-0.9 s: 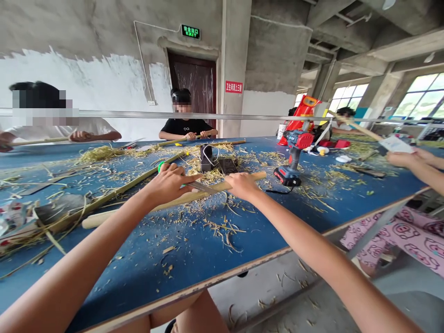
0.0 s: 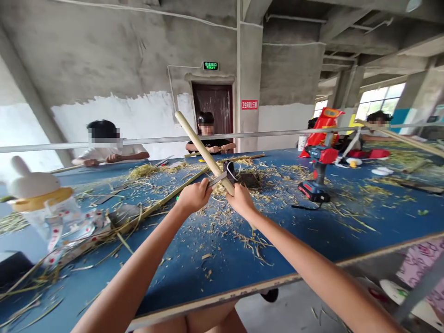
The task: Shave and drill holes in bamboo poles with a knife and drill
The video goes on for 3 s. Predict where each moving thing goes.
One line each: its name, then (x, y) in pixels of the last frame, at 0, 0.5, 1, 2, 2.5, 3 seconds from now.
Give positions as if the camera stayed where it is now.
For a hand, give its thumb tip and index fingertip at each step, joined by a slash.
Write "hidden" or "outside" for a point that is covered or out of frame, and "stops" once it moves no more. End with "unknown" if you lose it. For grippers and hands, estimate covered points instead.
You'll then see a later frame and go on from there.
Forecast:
thick pale bamboo pole: (213, 166) (207, 179) (214, 174) (213, 171) (209, 165) (212, 163)
green-handled knife: (209, 184) (198, 184) (208, 177) (187, 154) (195, 162) (202, 170)
left hand: (214, 188)/(208, 187) (202, 186)/(196, 186) (211, 180)/(204, 181) (198, 156)/(192, 158) unknown
right hand: (228, 192)/(231, 193) (213, 193)/(214, 191) (215, 188)/(216, 187) (216, 189)/(216, 188) (215, 188)/(218, 185) (213, 184)/(216, 187)

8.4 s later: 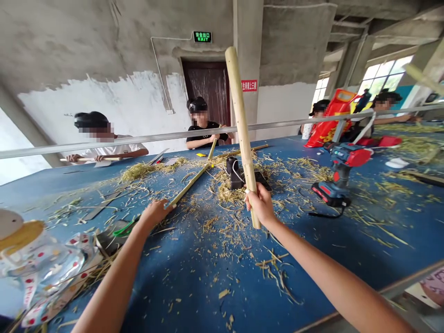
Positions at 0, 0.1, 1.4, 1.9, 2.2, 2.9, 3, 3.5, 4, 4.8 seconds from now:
thick pale bamboo pole: (243, 141) (242, 139) (240, 174) (222, 210) stops
long thin greenish bamboo pole: (175, 202) (174, 202) (53, 164) outside (31, 167) (80, 177) (82, 178) (154, 216) (233, 175) (241, 171)
green-handled knife: (130, 226) (130, 226) (130, 226) (130, 226) (130, 226) (130, 226) (130, 226) (130, 226) (139, 214) (215, 199)
right hand: (248, 191)/(248, 189) (248, 191)/(248, 189) (243, 194)/(243, 195) (230, 222)/(230, 224) (230, 220)/(237, 225) (252, 184)/(248, 182) (259, 180)/(251, 180) (228, 243)/(220, 238) (235, 199)/(231, 198) (234, 203)/(239, 207)

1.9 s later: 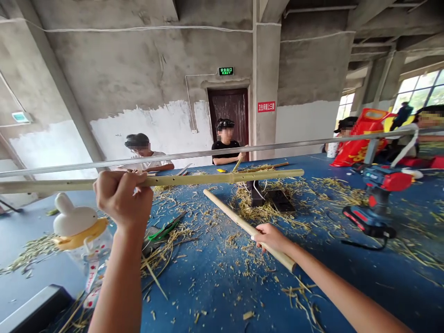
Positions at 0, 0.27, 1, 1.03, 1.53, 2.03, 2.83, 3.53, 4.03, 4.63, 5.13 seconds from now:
long thin greenish bamboo pole: (153, 181) (162, 180) (174, 184) (175, 184) (214, 210) (256, 190) (260, 187) (262, 186) (264, 186) (262, 183) (261, 186)
green-handled knife: (165, 230) (165, 230) (165, 230) (165, 230) (165, 230) (173, 220) (241, 212) (247, 201) (250, 208) (246, 203) (248, 201)
right hand: (254, 237)/(254, 240) (254, 235)/(261, 241) (277, 201)/(272, 199) (283, 197)/(275, 197) (256, 255)/(247, 249) (260, 213)/(256, 213) (258, 219)/(262, 224) stops

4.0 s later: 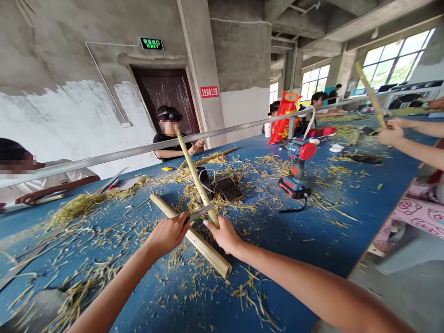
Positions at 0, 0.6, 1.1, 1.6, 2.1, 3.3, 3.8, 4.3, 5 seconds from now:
long thin greenish bamboo pole: (201, 188) (199, 185) (199, 189) (201, 190) (202, 188) (199, 186) (199, 189) (193, 190) (220, 248)
green-handled knife: (190, 218) (186, 213) (188, 209) (190, 212) (199, 219) (196, 215) (170, 194) (119, 252) (119, 252)
left hand: (189, 221)/(187, 219) (189, 216)/(185, 218) (189, 213)/(187, 211) (192, 214)/(188, 214) (196, 217)/(190, 218) (192, 212)/(188, 214) (170, 196)/(163, 198) (166, 239)/(180, 222) (192, 235)/(197, 220)
right hand: (205, 222)/(212, 227) (207, 221)/(211, 227) (206, 222)/(210, 227) (207, 221)/(211, 227) (206, 220)/(212, 225) (206, 220)/(210, 226) (205, 220)/(211, 226) (207, 219)/(213, 224) (243, 271)/(265, 275)

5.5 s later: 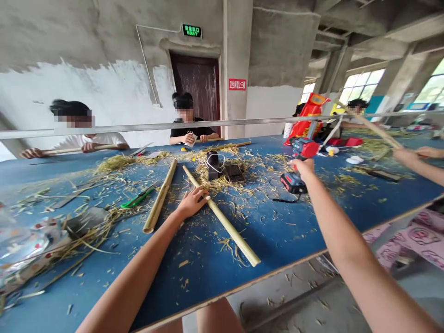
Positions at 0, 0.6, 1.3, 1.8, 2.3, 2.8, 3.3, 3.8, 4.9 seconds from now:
long thin greenish bamboo pole: (216, 211) (211, 203) (198, 199) stops
red and gray cordless drill: (304, 173) (318, 186) (334, 207) (313, 215) (322, 218) (324, 216) (319, 215) (312, 214) (309, 202)
left hand: (206, 196)/(207, 193) (207, 193)/(205, 193) (195, 188)/(193, 189) stops

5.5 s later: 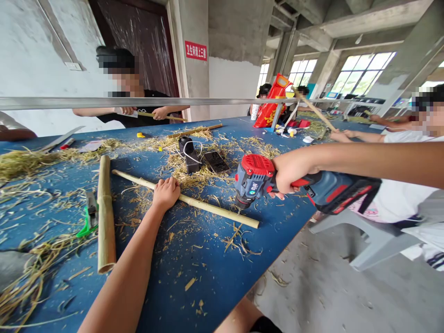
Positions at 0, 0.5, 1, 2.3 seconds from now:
red and gray cordless drill: (291, 182) (281, 177) (280, 176) (285, 184)
right hand: (289, 194)/(280, 197) (276, 194)/(267, 193) (271, 194)/(263, 194) (279, 202)/(275, 197)

